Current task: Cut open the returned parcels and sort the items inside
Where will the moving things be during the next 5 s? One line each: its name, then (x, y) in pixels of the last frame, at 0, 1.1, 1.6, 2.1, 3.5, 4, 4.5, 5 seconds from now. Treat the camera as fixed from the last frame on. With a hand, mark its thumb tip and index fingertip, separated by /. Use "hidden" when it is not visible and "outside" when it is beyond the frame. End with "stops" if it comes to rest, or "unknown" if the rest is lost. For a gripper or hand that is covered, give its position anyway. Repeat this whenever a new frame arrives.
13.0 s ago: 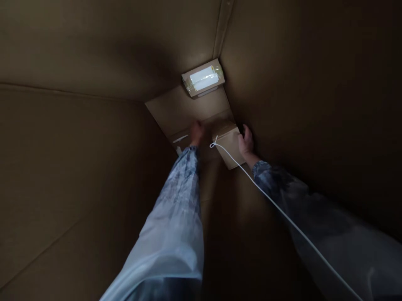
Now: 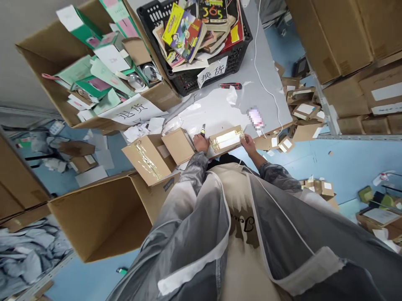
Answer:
yellow and black utility knife: (203, 131) (229, 131) hidden hidden (208, 138) (207, 137) (228, 133) hidden
left hand: (206, 141)/(202, 136) (228, 134)/(224, 131) unknown
right hand: (238, 136)/(241, 136) (233, 131)/(232, 128) (235, 128)/(233, 130) (242, 130)/(242, 129) (222, 136)/(221, 127) (219, 136)/(218, 129) (230, 136)/(233, 124) (228, 137)/(229, 128)

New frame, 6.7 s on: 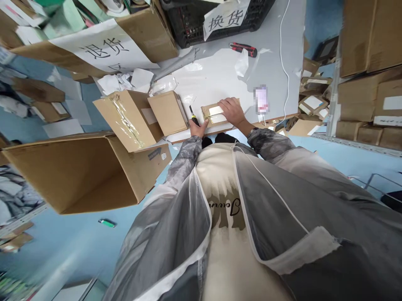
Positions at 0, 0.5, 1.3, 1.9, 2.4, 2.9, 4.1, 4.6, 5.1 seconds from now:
yellow and black utility knife: (193, 117) (199, 116) (198, 109) (199, 102) (195, 103) (198, 103) (230, 96) (223, 91) (195, 115)
left hand: (207, 120)/(197, 119) (209, 119)/(202, 119) (208, 114)/(198, 110) (206, 113)/(201, 106) (204, 112)/(201, 110) (209, 112)/(202, 106) (225, 103)/(225, 99) (224, 99)/(223, 96) (202, 115)/(198, 115)
right hand: (217, 111)/(216, 105) (213, 92)/(220, 96) (219, 124)/(225, 109) (209, 123)/(208, 118) (214, 129)/(216, 134) (234, 119)/(227, 119) (227, 113)/(221, 118) (233, 124)/(229, 124) (233, 93)/(229, 92)

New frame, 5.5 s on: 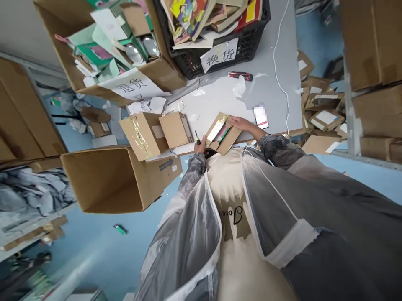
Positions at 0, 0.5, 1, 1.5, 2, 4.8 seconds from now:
small taped parcel with white label: (222, 134) (220, 122) (222, 128) (224, 134) (225, 133) (218, 135)
yellow and black utility knife: (198, 140) (205, 136) (196, 145) (221, 133) (225, 130) (204, 140)
left hand: (207, 135)/(204, 141) (216, 134)/(206, 128) (200, 140)/(200, 144) (221, 136)/(222, 132) (226, 135)/(223, 132) (202, 144)/(201, 146)
right hand: (223, 116)/(225, 120) (229, 118)/(232, 114) unknown

